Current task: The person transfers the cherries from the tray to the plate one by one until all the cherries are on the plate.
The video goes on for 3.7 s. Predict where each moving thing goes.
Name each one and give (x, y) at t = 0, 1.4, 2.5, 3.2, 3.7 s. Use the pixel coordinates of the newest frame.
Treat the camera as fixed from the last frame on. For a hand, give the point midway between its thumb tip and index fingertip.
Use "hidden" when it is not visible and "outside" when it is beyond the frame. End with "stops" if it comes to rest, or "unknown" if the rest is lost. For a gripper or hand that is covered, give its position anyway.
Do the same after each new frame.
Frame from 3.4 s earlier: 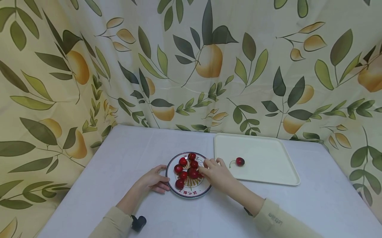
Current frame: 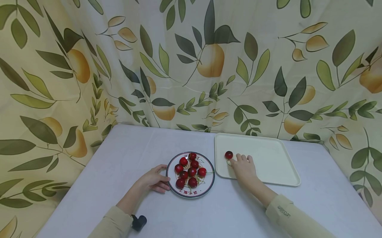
dark red cherry with stem: (229, 155) (230, 154) (203, 168) (201, 179) hidden
right hand: (240, 164) (239, 159) (218, 173) (217, 184) unknown

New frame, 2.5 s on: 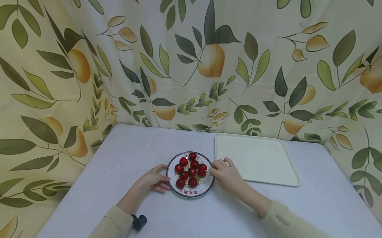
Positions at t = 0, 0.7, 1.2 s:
dark red cherry with stem: (203, 168) (201, 179) hidden
right hand: (219, 173) (217, 184) unknown

